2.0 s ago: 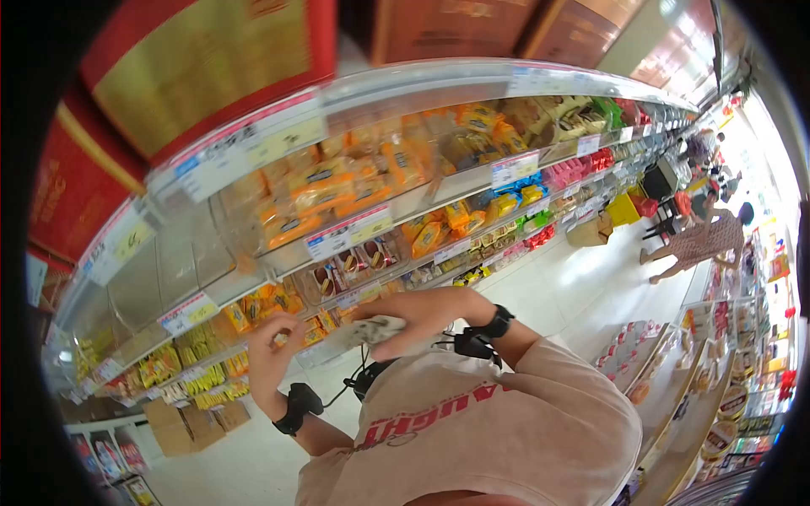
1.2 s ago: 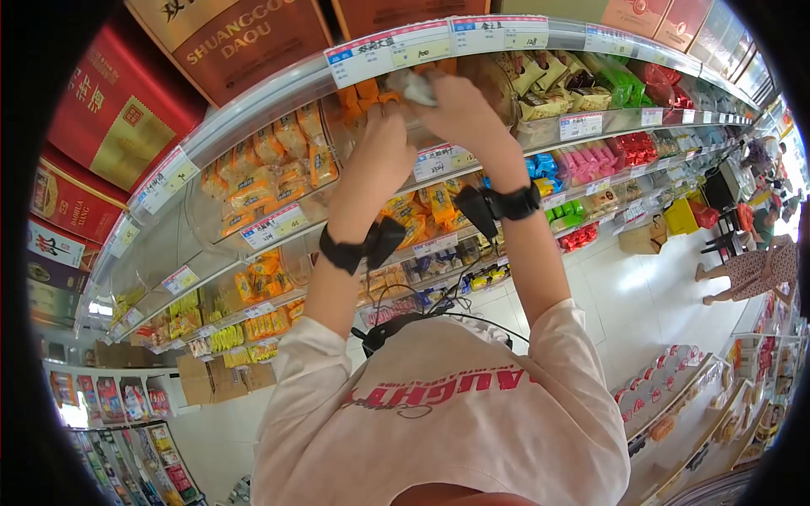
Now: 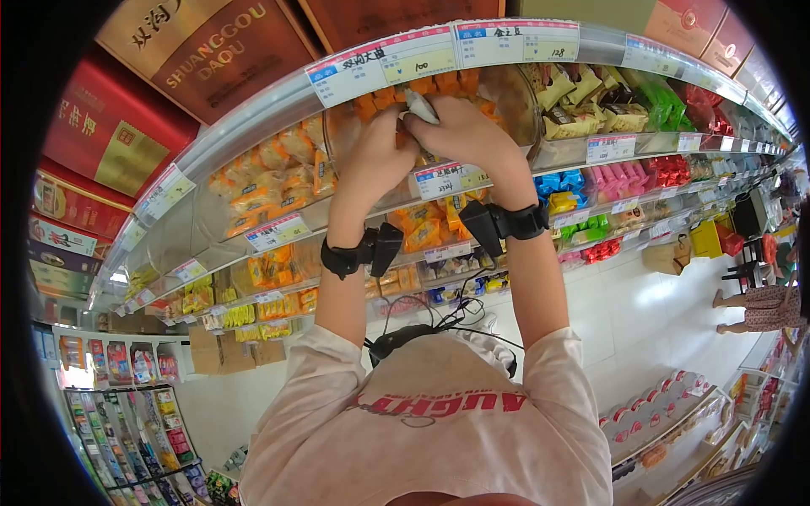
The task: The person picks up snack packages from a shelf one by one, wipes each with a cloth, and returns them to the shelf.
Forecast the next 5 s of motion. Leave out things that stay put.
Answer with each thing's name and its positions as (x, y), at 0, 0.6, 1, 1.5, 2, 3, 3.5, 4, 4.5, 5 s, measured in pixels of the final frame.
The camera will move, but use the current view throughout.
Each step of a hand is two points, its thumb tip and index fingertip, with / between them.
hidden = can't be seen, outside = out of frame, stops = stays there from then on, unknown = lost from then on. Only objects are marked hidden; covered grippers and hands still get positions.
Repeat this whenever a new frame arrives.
gray cloth: (420, 108) (503, 134) (469, 237) (497, 231) (489, 227) (539, 210) (457, 254) (465, 260) (477, 266) (490, 237)
orange snack package: hidden (396, 189) (394, 230) (418, 228) (412, 214) (418, 235) (424, 252) (419, 249) (424, 246) (443, 245)
left hand: (411, 136)/(408, 111) (400, 179)/(375, 157) (359, 198)/(376, 202) (381, 219)/(393, 194) (357, 206)/(382, 183) (379, 216)/(392, 209) (407, 231)/(416, 234) (392, 215)/(412, 218) (423, 258)/(399, 190) (448, 270)/(421, 207)
right hand: (410, 123)/(423, 123) (484, 140)/(488, 118) (437, 239)/(435, 232) (462, 223)/(461, 217) (457, 221)/(467, 199) (512, 221)/(515, 190) (422, 272)/(436, 237) (426, 290)/(440, 240) (443, 286)/(450, 242) (470, 227)/(467, 211)

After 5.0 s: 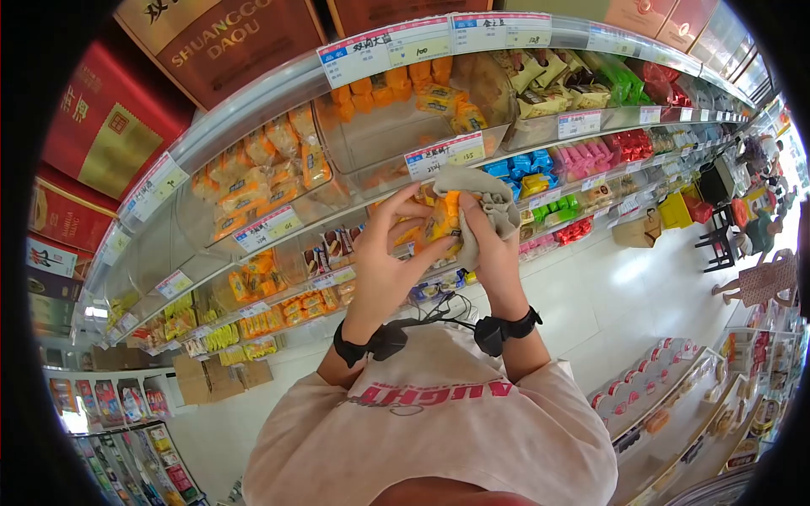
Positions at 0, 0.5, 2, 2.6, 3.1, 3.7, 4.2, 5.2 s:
gray cloth: (483, 206) (521, 190) (252, 293) (294, 303) (435, 96) (441, 75) hidden hidden
orange snack package: (440, 219) (414, 217) (239, 303) hidden hidden hidden hidden hidden
left hand: (447, 242)/(418, 184) (418, 249)/(396, 207) (236, 301)/(237, 297) (256, 298)/(257, 275) (401, 122)/(401, 113) (382, 118)/(369, 90) (393, 111)/(373, 90) (399, 106)/(378, 101)
right hand: (465, 198)/(459, 186) (481, 203)/(497, 175) (245, 302)/(251, 288) (295, 330)/(286, 284) (419, 110)/(432, 84) (395, 68)/(394, 49) (411, 71)/(411, 51) (419, 76)/(420, 58)

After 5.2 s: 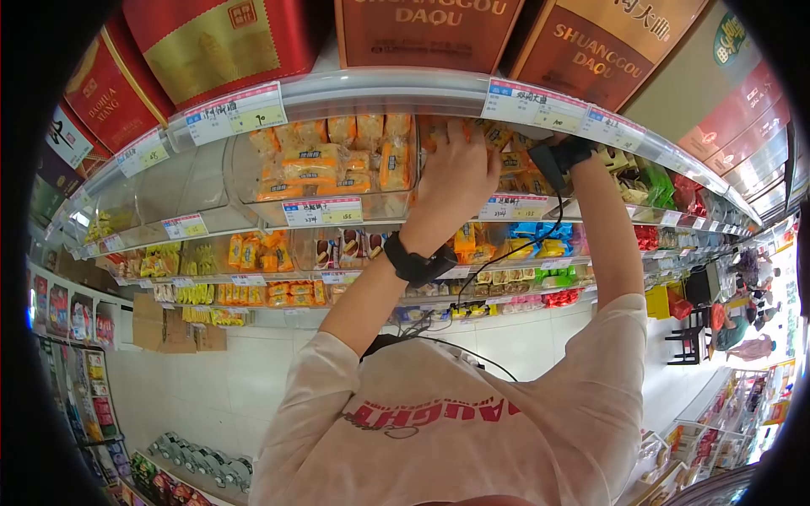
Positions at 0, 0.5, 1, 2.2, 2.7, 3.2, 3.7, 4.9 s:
gray cloth: hidden (521, 145) (525, 154) (398, 251) (416, 290) (541, 292) (493, 318) (363, 366)
orange snack package: hidden hidden hidden (335, 271) (390, 279) (524, 305) (478, 312) (315, 346)
left hand: (493, 148)/(474, 134) (496, 156)/(471, 141) (510, 179)/(507, 132) (337, 298)/(320, 250) (387, 310)/(379, 265) (509, 323)/(517, 285) (473, 315)/(468, 300) (303, 352)/(304, 324)
right hand: (507, 123)/(509, 106) (496, 133)/(496, 115) (520, 167)/(517, 127) (389, 256)/(383, 235) (395, 296)/(400, 257) (535, 309)/(533, 276) (473, 338)/(497, 285) (329, 372)/(345, 356)

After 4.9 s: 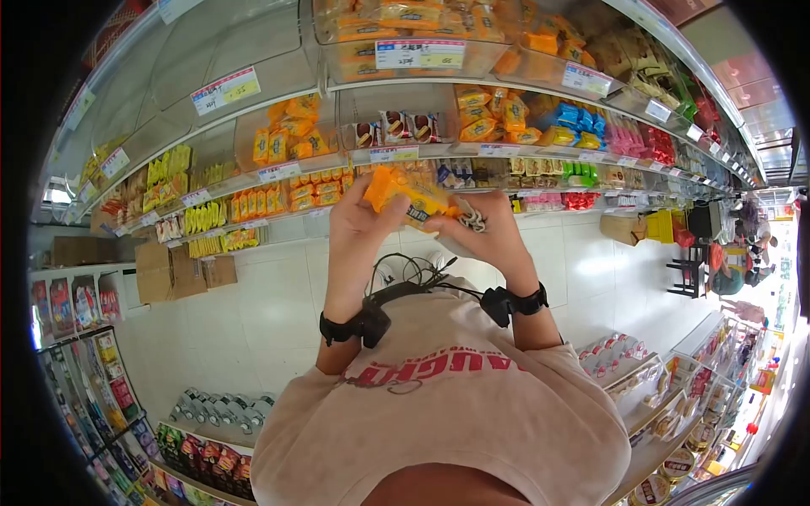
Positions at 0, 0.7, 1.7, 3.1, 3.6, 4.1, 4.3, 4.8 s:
gray cloth: (470, 216) (581, 180) (523, 185) (483, 162) (539, 169) (568, 173) (578, 178) (597, 179)
orange snack package: (413, 197) (572, 170) (487, 178) (314, 125) hidden hidden hidden hidden
left hand: (405, 201)/(397, 173) (559, 186)/(566, 155) (479, 165)/(476, 165) (331, 127)/(312, 112) (526, 169)/(518, 165) (564, 151)/(555, 145) (573, 151)/(561, 147) (560, 131)/(575, 154)
right hand: (430, 226)/(443, 210) (597, 173)/(578, 147) (507, 179)/(514, 166) (483, 155)/(478, 150) (547, 178)/(548, 167) (591, 189)/(589, 176) (597, 186)/(596, 171) (609, 206)/(614, 175)

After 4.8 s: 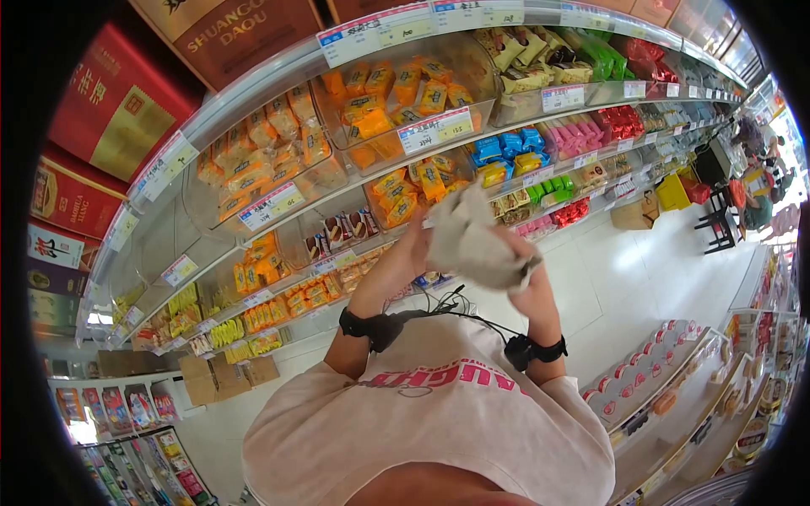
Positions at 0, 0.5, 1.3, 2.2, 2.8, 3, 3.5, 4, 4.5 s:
gray cloth: (475, 240) (440, 249) (392, 103) (460, 118) (480, 209) (489, 194) (372, 225) (370, 247) (387, 231)
orange snack package: hidden hidden hidden (400, 166) (432, 234) (426, 227) (356, 232) (330, 239) (359, 229)
left hand: (417, 208)/(455, 217) (426, 257)/(426, 231) (374, 138)/(355, 96) (416, 176)/(387, 136) (454, 253)/(443, 214) (425, 249)/(414, 208) (376, 253)/(350, 216) (318, 256)/(301, 221) (359, 238)/(361, 221)
right hand: (491, 269)/(485, 232) (446, 247)/(458, 201) (383, 129)/(392, 107) (476, 132)/(461, 113) (473, 206)/(479, 207) (498, 194)/(488, 176) (362, 224)/(356, 202) (356, 248)/(357, 228) (379, 238)/(376, 209)

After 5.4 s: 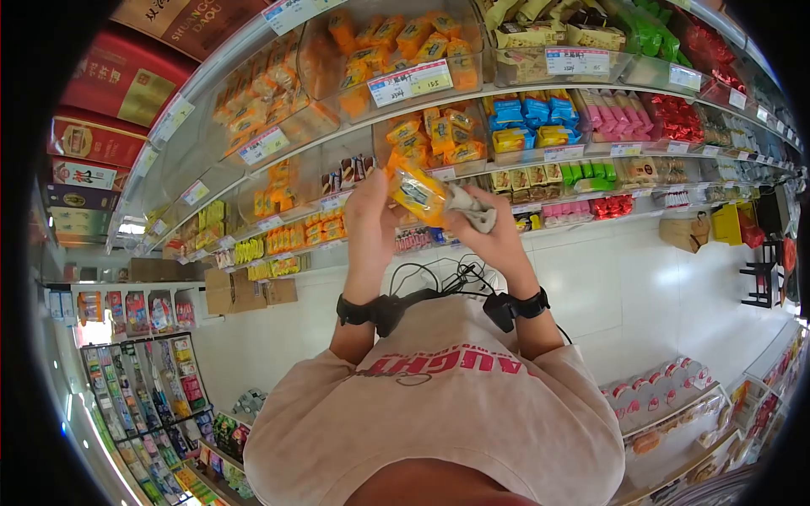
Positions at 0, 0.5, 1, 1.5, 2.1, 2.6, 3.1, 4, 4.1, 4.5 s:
gray cloth: (471, 209) (454, 177) (293, 221) (269, 199) (272, 213) (316, 213) (386, 60) (400, 34) (395, 34) (407, 12)
orange snack package: (416, 191) (420, 205) (279, 215) (256, 213) (254, 204) hidden hidden hidden hidden hidden
left hand: (385, 177)/(398, 165) (410, 221)/(407, 191) (274, 231)/(276, 213) (248, 215)/(266, 215) (239, 209)/(252, 203) (265, 209)/(273, 206) (304, 130)/(307, 121) (387, 58)/(373, 52) (393, 55)/(381, 46) (385, 59)/(379, 31)
right hand: (451, 211)/(454, 206) (450, 172)/(439, 169) (284, 230)/(289, 216) (260, 206)/(276, 211) (264, 221)/(272, 221) (304, 224)/(319, 209) (355, 86)/(378, 65) (406, 46)/(414, 31) (396, 42)/(400, 25) (401, 6)/outside

